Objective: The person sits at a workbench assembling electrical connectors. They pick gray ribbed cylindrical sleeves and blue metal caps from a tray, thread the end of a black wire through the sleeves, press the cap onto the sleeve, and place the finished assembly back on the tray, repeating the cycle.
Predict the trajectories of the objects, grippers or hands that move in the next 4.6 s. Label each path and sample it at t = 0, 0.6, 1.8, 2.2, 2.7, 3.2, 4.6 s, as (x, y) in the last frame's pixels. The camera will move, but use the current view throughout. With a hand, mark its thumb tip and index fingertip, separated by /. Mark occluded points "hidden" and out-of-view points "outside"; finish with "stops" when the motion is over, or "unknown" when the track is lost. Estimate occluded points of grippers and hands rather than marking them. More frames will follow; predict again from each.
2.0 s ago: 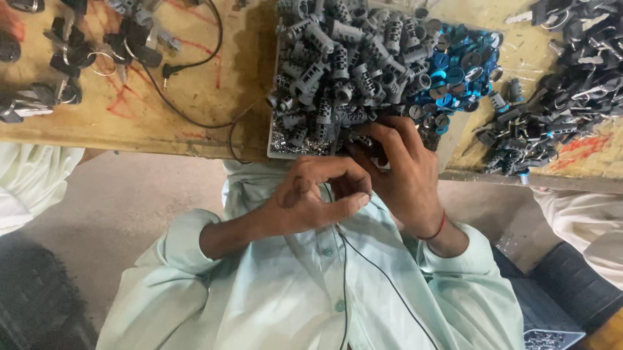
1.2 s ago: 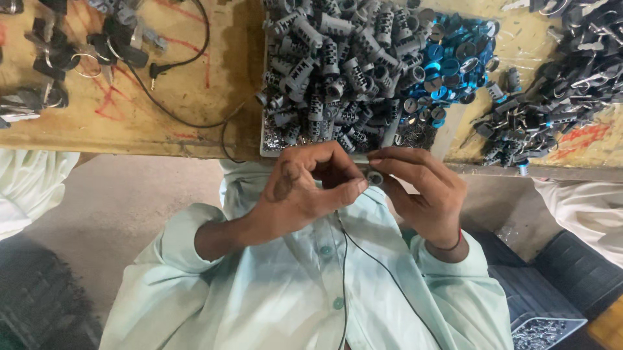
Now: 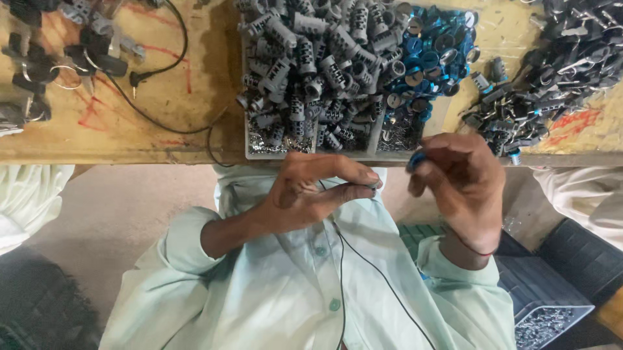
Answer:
gray ribbed cylindrical sleeve: (376, 185) (371, 213) (366, 211) (367, 183) (367, 182) (356, 181) (396, 195)
blue metal cap: (417, 160) (411, 190) (377, 180) (382, 184) (379, 186) (365, 178) hidden
bunch of black keys with lock cylinders: (492, 97) (492, 97) (492, 97) (492, 97) (492, 97) (492, 97) (457, 161)
left hand: (368, 196)/(369, 181) (365, 219)/(367, 207) (358, 217)/(356, 204) (354, 192)/(357, 181) (352, 185)/(355, 185) (358, 186)/(362, 153) (370, 200)/(396, 180)
right hand: (417, 167)/(422, 150) (418, 184)/(425, 176) (380, 167)/(392, 160) (400, 188)/(392, 171) (394, 187)/(386, 179) (368, 185)/(378, 160) (402, 206)/(420, 193)

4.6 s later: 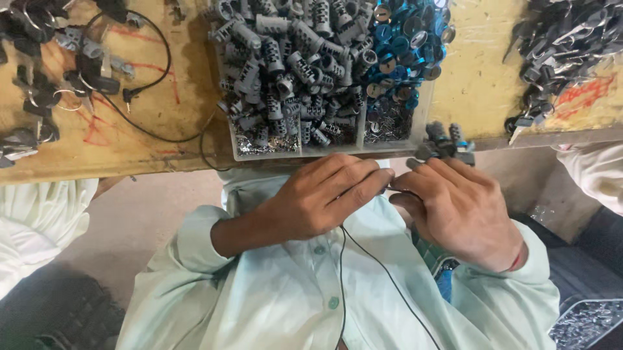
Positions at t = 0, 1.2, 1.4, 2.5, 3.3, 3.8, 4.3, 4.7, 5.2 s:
bunch of black keys with lock cylinders: (445, 146) (508, 125) hidden hidden hidden hidden hidden hidden hidden
left hand: (362, 192)/(383, 170) (317, 173)/(315, 159) (263, 166)/(267, 138) (324, 164)/(329, 151) (336, 154)/(349, 141) (339, 161)/(345, 140) (339, 189)/(344, 179) (346, 184)/(349, 174) (345, 166)/(354, 160)
right hand: (397, 196)/(410, 181) (528, 105)/(577, 66) (524, 107)/(535, 80) (374, 139)/(371, 134) (362, 143)/(356, 147) (360, 165)/(360, 157) (351, 180)/(353, 161) (410, 138)/(414, 129) (361, 170)/(369, 163)

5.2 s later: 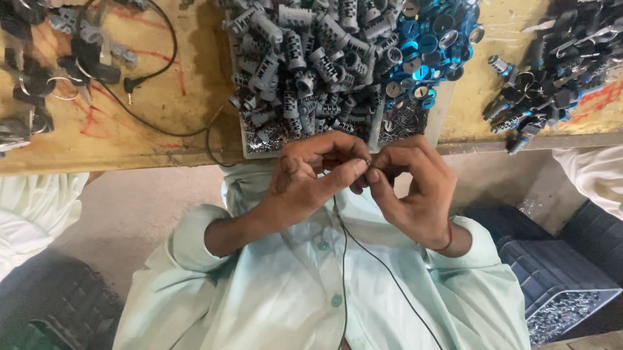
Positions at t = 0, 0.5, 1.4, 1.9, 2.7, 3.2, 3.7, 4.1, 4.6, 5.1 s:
gray ribbed cylindrical sleeve: hidden hidden hidden (379, 155) (361, 170) (353, 176) (369, 179) (372, 171) (370, 177) (368, 176)
blue metal cap: hidden hidden hidden hidden hidden hidden (426, 96) (396, 166) (397, 160) (401, 153)
left hand: (358, 166)/(366, 159) (357, 189)/(361, 177) (345, 196)/(346, 189) (353, 188)/(360, 181) (356, 180)/(343, 180) (354, 184)/(353, 165) (365, 195)/(363, 180) (359, 184)/(365, 182) (362, 193)/(366, 184) (356, 190)/(365, 183)
right hand: (372, 170)/(380, 162) (367, 175)/(376, 171) (342, 144)/(351, 134) (374, 164)/(377, 140) (373, 178)/(367, 163) (385, 159)/(391, 135) (431, 110)/(437, 103) (418, 158)/(428, 149) (413, 158)/(398, 151) (409, 160)/(404, 140)

